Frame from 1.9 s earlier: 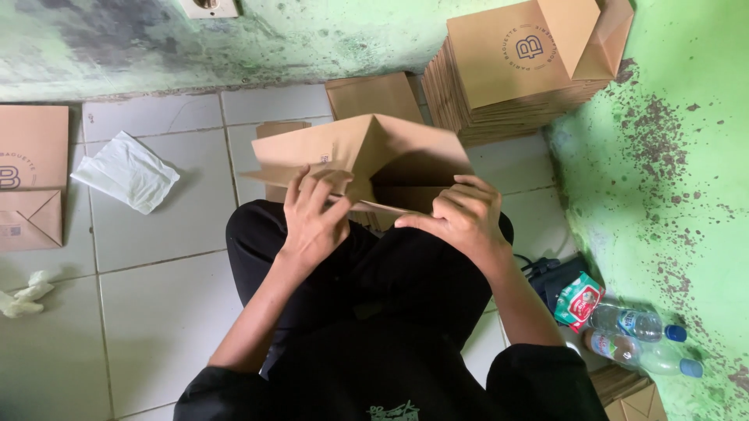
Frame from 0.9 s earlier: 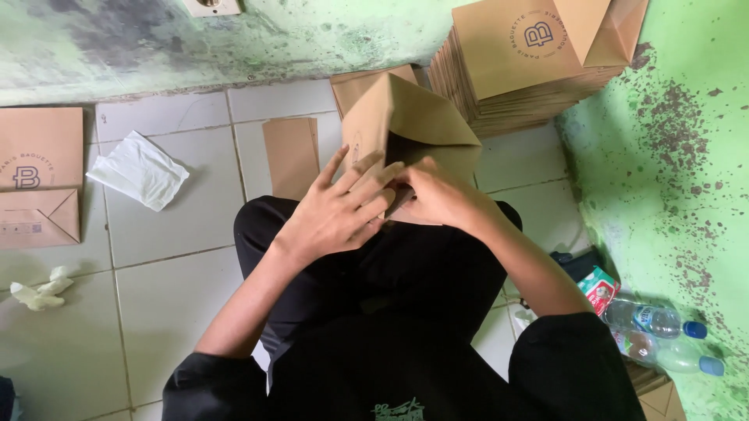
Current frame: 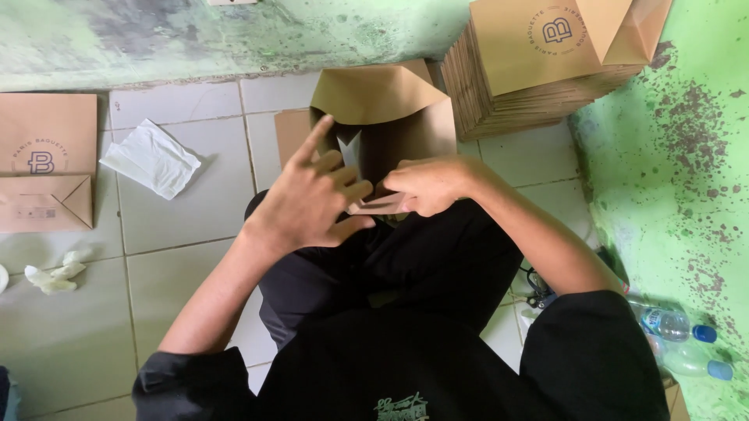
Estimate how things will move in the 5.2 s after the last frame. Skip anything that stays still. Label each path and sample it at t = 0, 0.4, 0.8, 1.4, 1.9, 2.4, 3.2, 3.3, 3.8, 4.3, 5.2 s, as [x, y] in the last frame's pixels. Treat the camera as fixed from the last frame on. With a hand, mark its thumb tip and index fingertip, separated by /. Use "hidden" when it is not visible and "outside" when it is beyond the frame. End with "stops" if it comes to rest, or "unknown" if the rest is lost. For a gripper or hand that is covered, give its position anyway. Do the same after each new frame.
brown paper bag with logo: [384, 138] [384, 145] [379, 138] [376, 128] [359, 122] [360, 126] [338, 132] [338, 131] [358, 139] [360, 128] [362, 132]
left hand: [370, 216]/[354, 196] [359, 214]/[343, 209] [346, 174]/[342, 153] [364, 194]/[358, 172] [349, 189]/[344, 173] [344, 190]/[343, 193] [348, 205]/[342, 205] [354, 212]/[347, 211] [333, 205]/[338, 187] [358, 204]/[353, 179] [349, 201]/[359, 207]
right hand: [406, 209]/[407, 200] [418, 221]/[436, 204] [420, 183]/[431, 183] [423, 170]/[422, 159] [400, 187]/[403, 176] [396, 189]/[402, 187] [410, 183]/[402, 186] [417, 175]/[406, 178] [444, 137]/[430, 142] [369, 201]/[365, 187] [361, 206]/[362, 208]

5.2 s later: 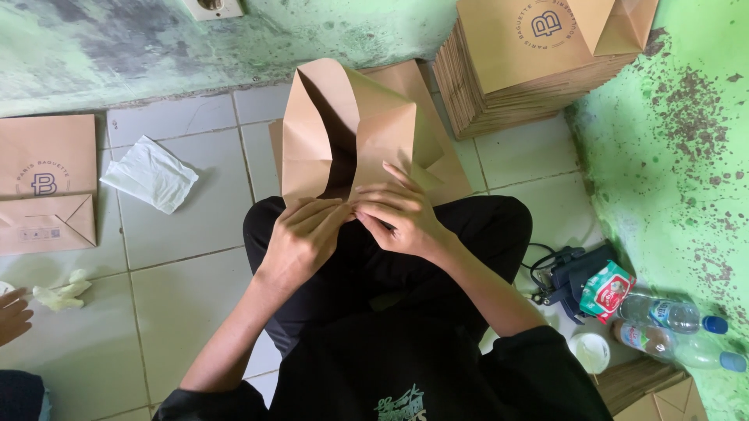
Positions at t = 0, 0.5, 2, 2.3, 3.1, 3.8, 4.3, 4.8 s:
brown paper bag with logo: [349, 138] [349, 144] [412, 119] [372, 153] [377, 146] [374, 159] [385, 165] [374, 177]
left hand: [339, 208]/[349, 213] [332, 220]/[348, 221] [369, 148]/[366, 155] [334, 133]/[335, 136] [384, 191]/[380, 200] [377, 204]/[369, 209] [370, 215]/[363, 144] [389, 219]/[396, 169]
right hand: [353, 212]/[353, 214] [372, 217]/[367, 217] [382, 175]/[383, 157] [393, 212]/[385, 182] [396, 197]/[398, 194] [425, 215]/[456, 219] [438, 237]/[472, 233] [430, 205]/[447, 190]

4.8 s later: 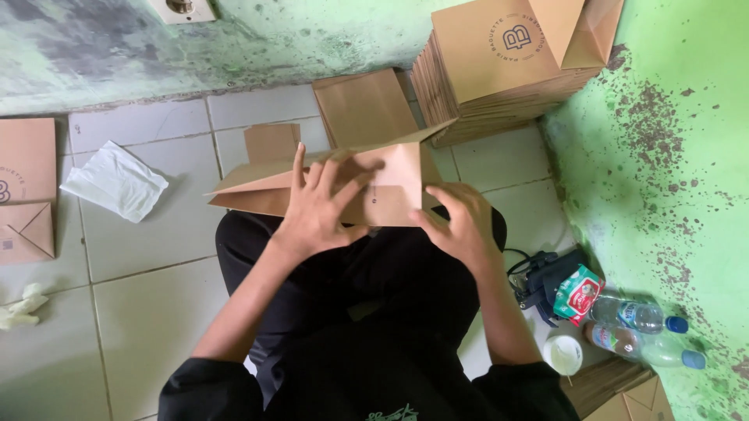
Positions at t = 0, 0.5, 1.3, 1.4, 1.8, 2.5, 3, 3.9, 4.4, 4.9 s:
brown paper bag with logo: [349, 185] [352, 184] [338, 205] [339, 205] [350, 197] [349, 196] [350, 201] [358, 200] [378, 127] [365, 187]
left hand: [365, 226]/[370, 177] [380, 232]/[385, 168] [380, 176]/[382, 176] [383, 173]/[386, 174] [398, 196]/[383, 154] [393, 235]/[395, 175] [385, 198]/[385, 176] [403, 192]/[389, 175] [359, 244]/[347, 216] [361, 225]/[361, 183]
right hand: [405, 212]/[421, 198] [391, 205]/[413, 231] [385, 209]/[391, 221] [384, 208]/[388, 219] [412, 196]/[414, 214] [408, 196]/[413, 215] [396, 218]/[410, 181] [410, 188]/[418, 206] [468, 137]/[459, 151] [470, 141]/[454, 139]

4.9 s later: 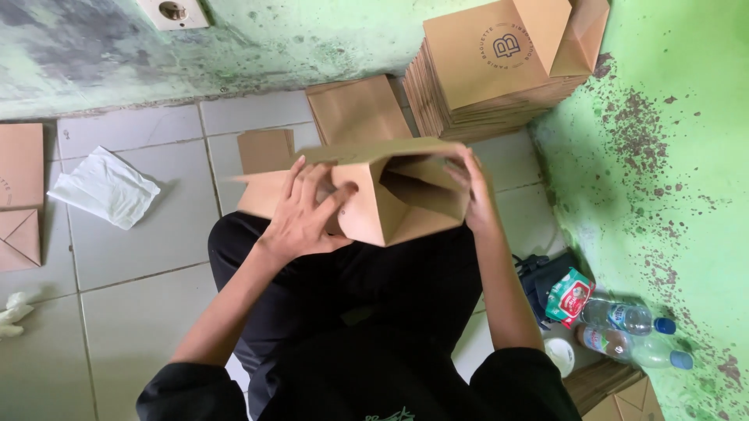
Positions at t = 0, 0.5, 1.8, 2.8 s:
brown paper bag with logo: [360, 191] [324, 199] [319, 207] [370, 120]
left hand: [356, 229]/[357, 187] [372, 232]/[370, 169] [374, 215]/[377, 195] [359, 183]/[354, 154]
right hand: [463, 145]/[448, 143] [380, 207]/[384, 191] [377, 222]/[380, 182] [444, 155]/[435, 170]

